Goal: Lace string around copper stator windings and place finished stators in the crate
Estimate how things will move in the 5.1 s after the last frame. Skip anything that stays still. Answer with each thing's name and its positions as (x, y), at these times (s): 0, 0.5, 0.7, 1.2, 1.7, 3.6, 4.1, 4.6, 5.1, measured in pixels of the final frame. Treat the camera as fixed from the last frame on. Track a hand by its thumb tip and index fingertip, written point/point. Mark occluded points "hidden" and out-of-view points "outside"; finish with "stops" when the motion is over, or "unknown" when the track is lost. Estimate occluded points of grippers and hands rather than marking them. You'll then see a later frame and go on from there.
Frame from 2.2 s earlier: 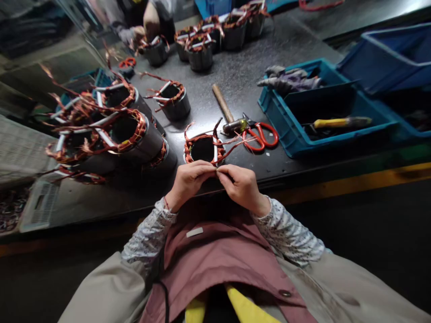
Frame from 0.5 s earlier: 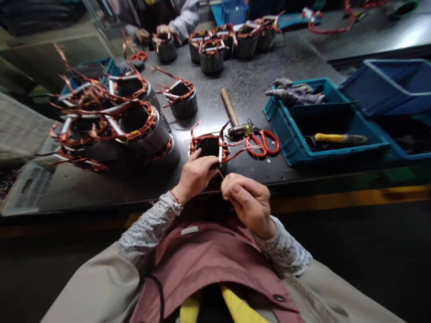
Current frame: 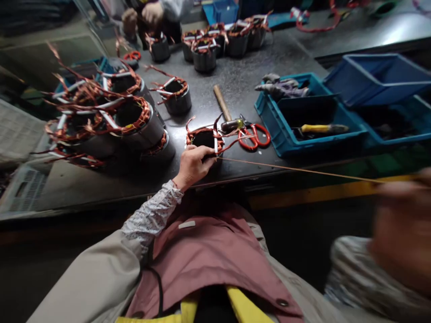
copper-wound stator: (203, 144) (207, 149) (208, 148) (210, 147) (211, 149) (204, 147) (206, 143) stops
thin tan lacing string: (215, 181) (218, 196) (228, 184) (234, 173) (226, 170) hidden hidden (287, 192) (219, 165)
left hand: (215, 158)/(216, 155) (206, 159)/(214, 149) (199, 153)/(208, 148) (203, 144)/(211, 143) (208, 152)/(216, 151) (217, 162)/(217, 156) (219, 156)/(216, 150) (211, 158)/(212, 145) (199, 144)/(207, 144)

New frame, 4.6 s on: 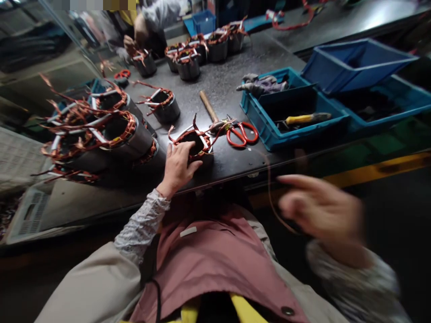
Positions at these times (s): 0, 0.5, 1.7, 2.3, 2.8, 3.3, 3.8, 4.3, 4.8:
thin tan lacing string: (269, 184) (207, 165) (214, 175) (217, 169) (218, 193) (220, 216) (217, 168) (215, 184) (215, 169)
left hand: (199, 159)/(199, 147) (185, 147)/(193, 146) (214, 182)/(210, 190) (200, 174)/(199, 163) (206, 159)/(204, 155) (199, 165)/(199, 154) (200, 166)/(205, 152) (211, 179)/(214, 180) (192, 151)/(201, 147)
right hand: (261, 197)/(254, 200) (209, 173)/(215, 186) (212, 210)/(214, 214) (223, 188)/(221, 195) unknown

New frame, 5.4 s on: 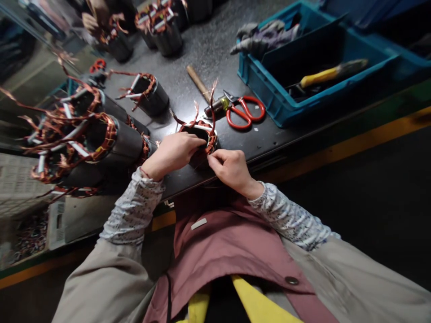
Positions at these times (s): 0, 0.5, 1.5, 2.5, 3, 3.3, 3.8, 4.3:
copper-wound stator: (198, 142) (200, 146) (195, 144) (205, 143) stops
thin tan lacing string: (208, 156) (213, 155) (224, 196) (240, 185) (230, 167) (231, 167) (227, 173) (227, 168)
left hand: (197, 148)/(204, 148) (200, 134)/(195, 146) (206, 163)/(201, 149) (209, 158)/(206, 155) (211, 157)/(210, 154) (196, 153)/(202, 142) (212, 161)/(221, 160) (221, 178)/(228, 176)
right hand: (209, 156)/(211, 168) (235, 171)/(224, 166) unknown

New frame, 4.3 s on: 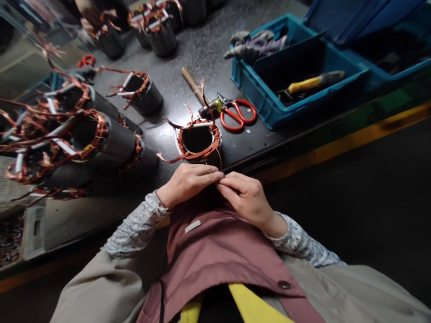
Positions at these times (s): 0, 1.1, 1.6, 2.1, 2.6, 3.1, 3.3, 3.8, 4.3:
copper-wound stator: (199, 143) (199, 143) (199, 143) (199, 143) (199, 143) (198, 142) (199, 144) (202, 138) (209, 139)
thin tan lacing string: (221, 168) (212, 178) (210, 164) (207, 160) (218, 169) (224, 192) (219, 221) (254, 187) (227, 168)
left hand: (216, 178)/(222, 176) (193, 143)/(202, 139) (193, 132)/(192, 140) (208, 145)/(204, 154) (220, 185)/(227, 190) (210, 160)/(206, 147) (213, 157)/(211, 150) (198, 158)/(200, 150) (205, 157)/(206, 144)
right hand: (219, 187)/(214, 187) (216, 168)/(217, 177) (217, 188)/(212, 191) (218, 187)/(205, 165) (223, 157)/(225, 171) (320, 279)/(270, 264) unknown

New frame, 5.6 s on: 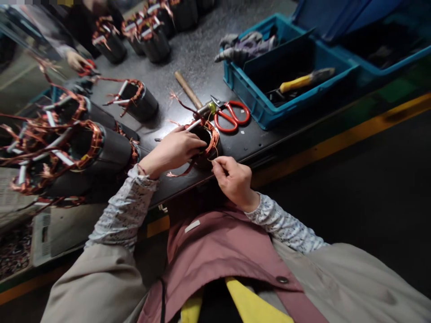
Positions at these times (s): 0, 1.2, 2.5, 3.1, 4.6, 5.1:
thin tan lacing string: (213, 160) (211, 163) (212, 188) (209, 187) (212, 160) (214, 169)
left hand: (200, 150)/(206, 152) (216, 174)/(219, 178) (206, 159)/(203, 152) (205, 164)/(203, 151) (202, 166)/(198, 164) (202, 164)/(200, 163)
right hand: (216, 163)/(213, 165) (231, 141)/(230, 158) (267, 215)/(247, 234) (225, 210)/(218, 221) (223, 164)/(214, 158) (218, 175)/(218, 181)

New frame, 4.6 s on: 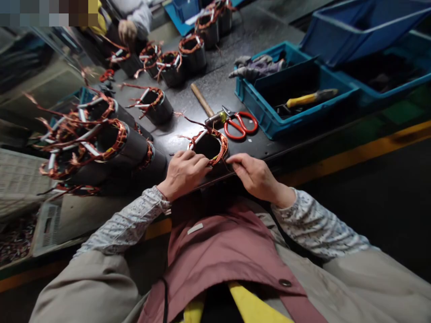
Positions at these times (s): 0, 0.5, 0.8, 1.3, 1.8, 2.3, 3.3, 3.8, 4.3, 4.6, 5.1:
thin tan lacing string: (222, 162) (222, 171) (218, 171) (223, 167) (223, 173) (220, 171) (221, 168) (224, 172) (225, 167) (216, 167) (224, 169)
left hand: (212, 168)/(208, 166) (212, 165)/(210, 165) (213, 172)/(216, 160) (223, 171)/(222, 171) (221, 171)/(221, 173) (200, 150)/(210, 146) (223, 154)/(220, 162) (226, 167)/(229, 170) (220, 173)/(225, 174) (214, 176)/(220, 177) (213, 171)/(213, 159)
right hand: (232, 166)/(224, 161) (226, 177)/(225, 183) (220, 173)/(220, 180) (218, 169)/(217, 175) (222, 179)/(222, 176) (224, 176)/(224, 183) (224, 181)/(222, 179) (229, 175)/(226, 177) (229, 165)/(226, 168) (215, 161)/(221, 179) (231, 175)/(231, 184)

